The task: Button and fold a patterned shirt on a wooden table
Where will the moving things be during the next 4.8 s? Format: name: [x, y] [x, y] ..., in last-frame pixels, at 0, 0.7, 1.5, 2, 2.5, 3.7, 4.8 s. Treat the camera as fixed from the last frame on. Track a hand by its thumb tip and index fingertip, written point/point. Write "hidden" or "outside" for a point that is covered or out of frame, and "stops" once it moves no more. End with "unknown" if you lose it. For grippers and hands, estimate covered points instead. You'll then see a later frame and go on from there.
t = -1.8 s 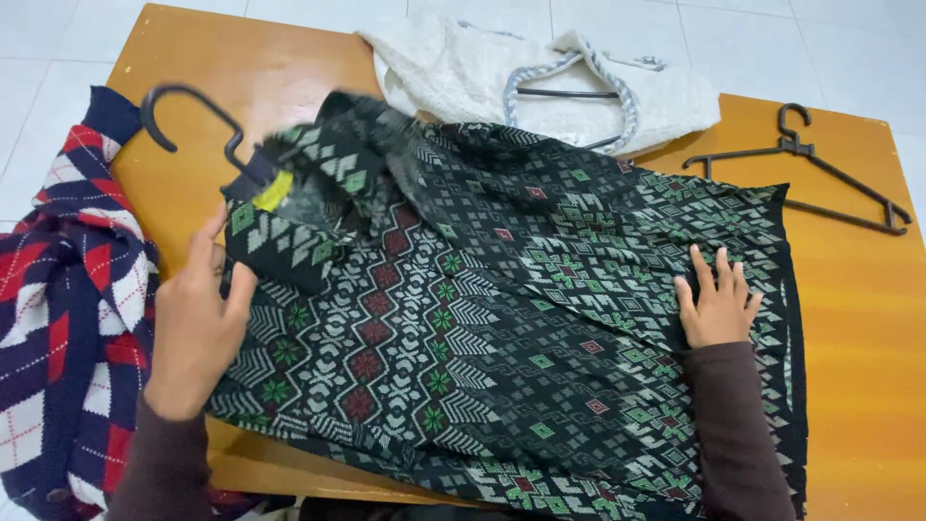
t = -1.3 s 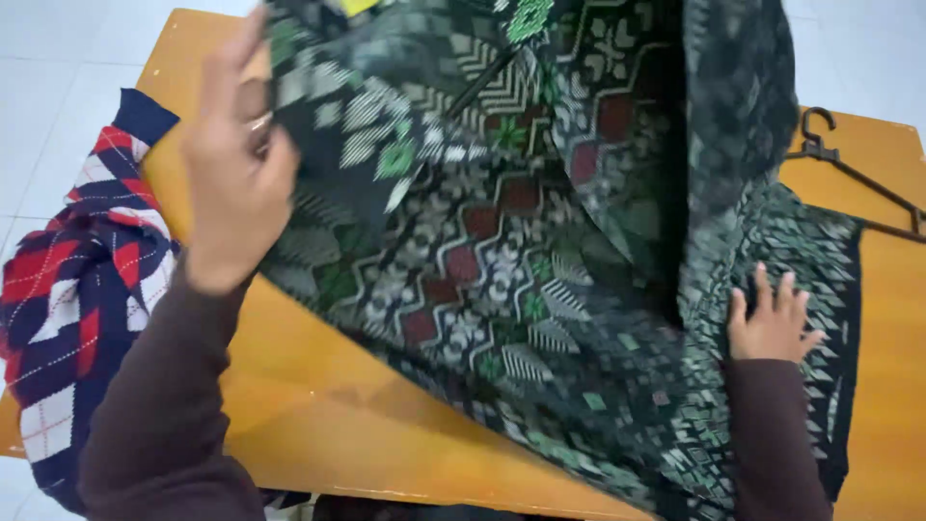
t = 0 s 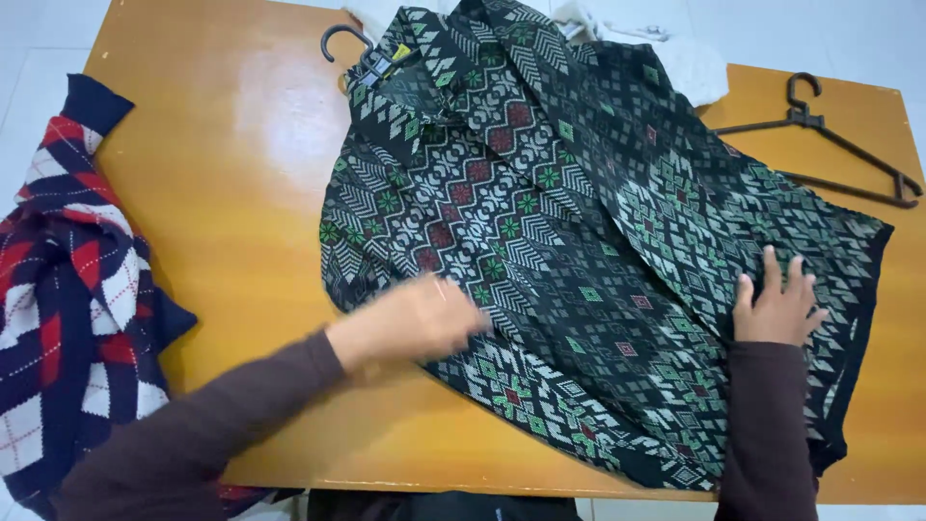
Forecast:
left hand: [457, 332]/[479, 308] [447, 342]/[463, 330] [324, 254]/[347, 249] [367, 200]/[381, 188] [440, 303]/[449, 285] [499, 324]/[517, 261] [497, 320]/[516, 264]
right hand: [739, 280]/[768, 252] [573, 451]/[568, 417] unknown

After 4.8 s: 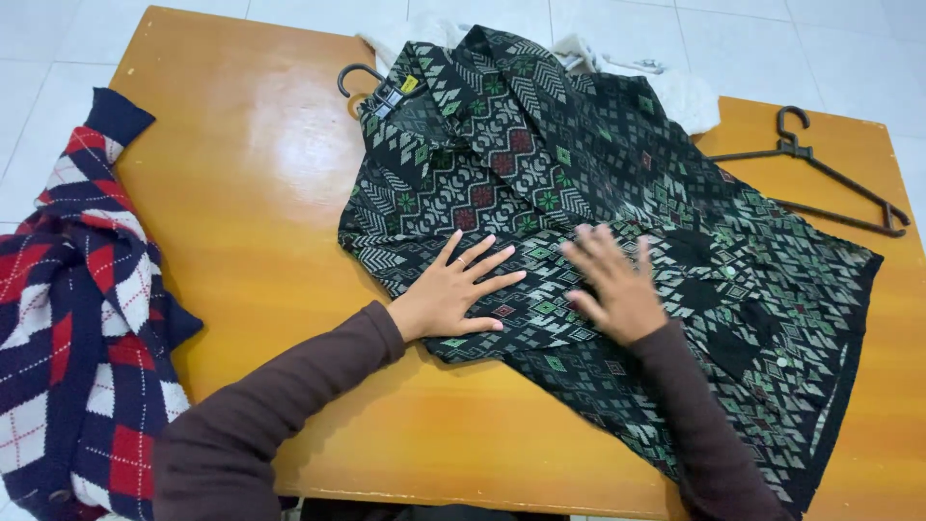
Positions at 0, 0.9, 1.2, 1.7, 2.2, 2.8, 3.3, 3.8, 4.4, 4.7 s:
left hand: [503, 329]/[522, 274] [504, 332]/[525, 276] [503, 332]/[524, 277] [504, 331]/[525, 277] [504, 330]/[524, 275] [508, 313]/[511, 248] [464, 301]/[483, 248] [439, 283]/[454, 240] [438, 283]/[454, 240] [470, 310]/[473, 237]
right hand: [574, 290]/[575, 240] [605, 275]/[611, 231] [567, 301]/[560, 256] [657, 258]/[678, 217] [638, 264]/[648, 219] [652, 258]/[684, 210] [607, 306]/[598, 266] [669, 292]/[672, 253] [715, 283]/[723, 252] [665, 291]/[702, 244]

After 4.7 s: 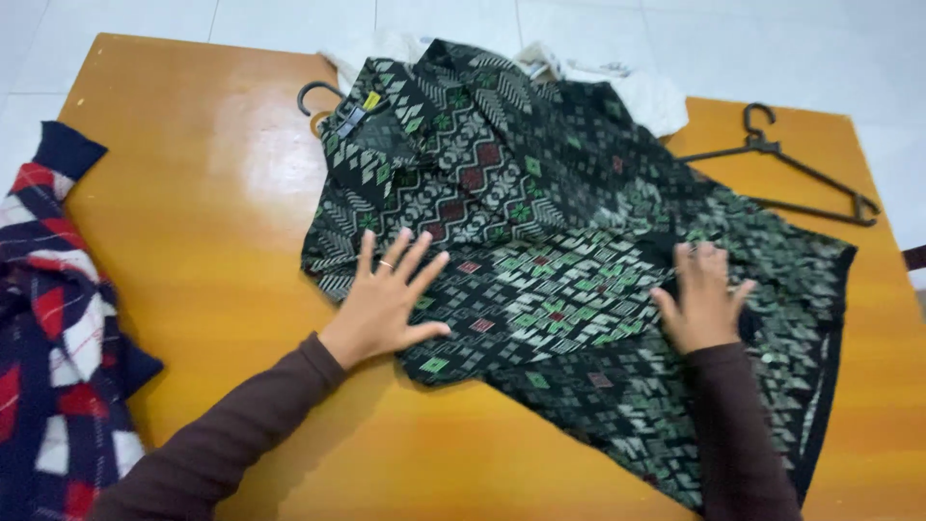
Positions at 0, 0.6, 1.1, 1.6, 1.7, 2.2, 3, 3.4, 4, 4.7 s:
left hand: [450, 331]/[448, 255] [506, 338]/[517, 272] unknown
right hand: [647, 296]/[679, 246] [572, 291]/[576, 245] [649, 262]/[659, 224] [648, 262]/[658, 225] [649, 263]/[658, 225] [683, 257]/[690, 224] [720, 255]/[738, 235] [720, 256]/[738, 234] [719, 256]/[738, 233] [713, 255]/[729, 231]

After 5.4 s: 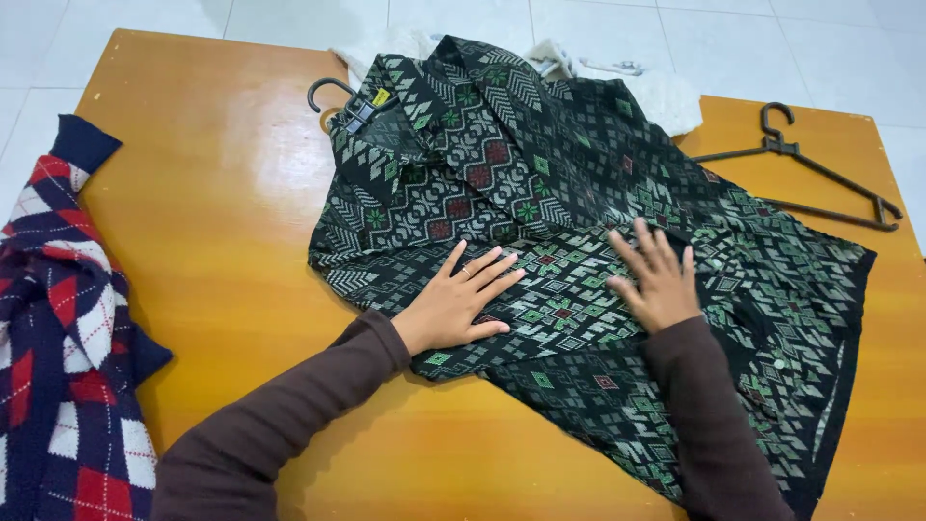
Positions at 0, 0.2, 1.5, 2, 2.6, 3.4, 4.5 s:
dark green patterned shirt on a hanger: [579, 269] [579, 269] [571, 264] [552, 288] [541, 309] [548, 301] [548, 301]
left hand: [509, 328]/[521, 270] [471, 273]/[475, 219] [324, 179]/[308, 165] [294, 253]/[266, 246] [272, 255]/[264, 256] [460, 223]/[470, 181] [477, 309]/[501, 269]
right hand: [612, 278]/[613, 236] [646, 279]/[637, 244] [613, 315]/[621, 265] [602, 347]/[606, 288] [617, 339]/[607, 294] [695, 260]/[704, 222] [718, 274]/[733, 240]

